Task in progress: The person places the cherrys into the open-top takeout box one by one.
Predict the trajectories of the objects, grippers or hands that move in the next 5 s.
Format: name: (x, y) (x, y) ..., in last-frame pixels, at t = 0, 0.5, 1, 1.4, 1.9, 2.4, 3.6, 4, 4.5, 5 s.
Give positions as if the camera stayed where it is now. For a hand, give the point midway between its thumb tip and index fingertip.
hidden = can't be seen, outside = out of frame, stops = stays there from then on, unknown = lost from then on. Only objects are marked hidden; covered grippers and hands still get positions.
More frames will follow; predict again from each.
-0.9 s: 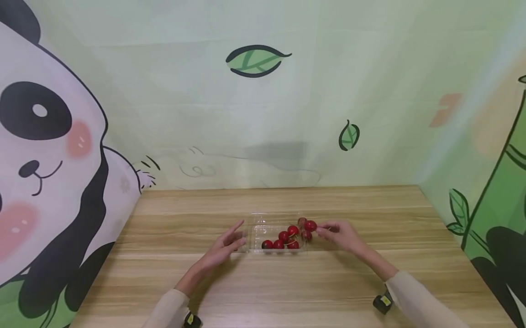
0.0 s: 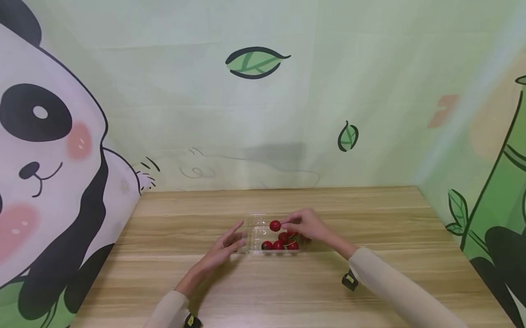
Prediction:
red cherry: (275, 226) (268, 233) stops
red cherry: (303, 224) (303, 224) (303, 224) (303, 224) (303, 224) (303, 224) (307, 217) (307, 211) (310, 208) (285, 213)
right hand: (278, 222) (270, 227) (272, 226) (288, 220) (308, 220) (304, 216) (301, 214) (301, 208) (303, 204) (281, 210)

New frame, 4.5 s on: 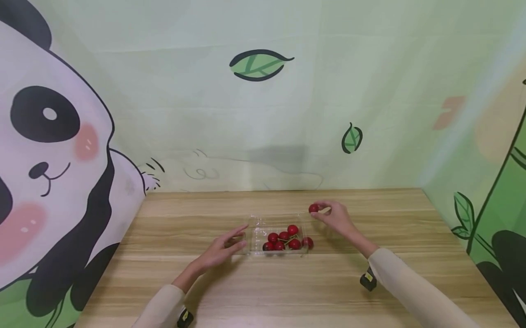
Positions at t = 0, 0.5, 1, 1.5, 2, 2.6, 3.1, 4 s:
red cherry: (313, 210) (288, 214) (277, 226) (278, 228) (277, 228) (270, 227) stops
right hand: (306, 205) (284, 211) (272, 222) (274, 228) (276, 227) (295, 222) (309, 244) (304, 246)

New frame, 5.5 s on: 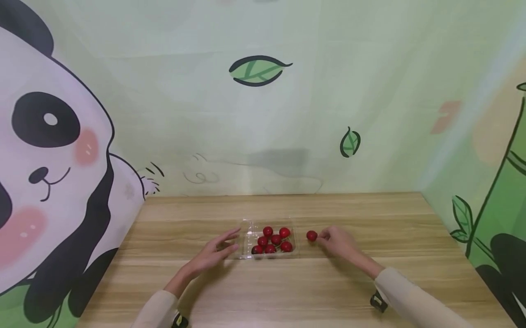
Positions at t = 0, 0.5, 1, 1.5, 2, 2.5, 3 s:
red cherry: (311, 236) (310, 226) (301, 222) (287, 223) (273, 225) (261, 228) (260, 230)
right hand: (310, 236) (312, 224) (303, 220) (291, 221) (277, 224) (266, 226) (265, 227)

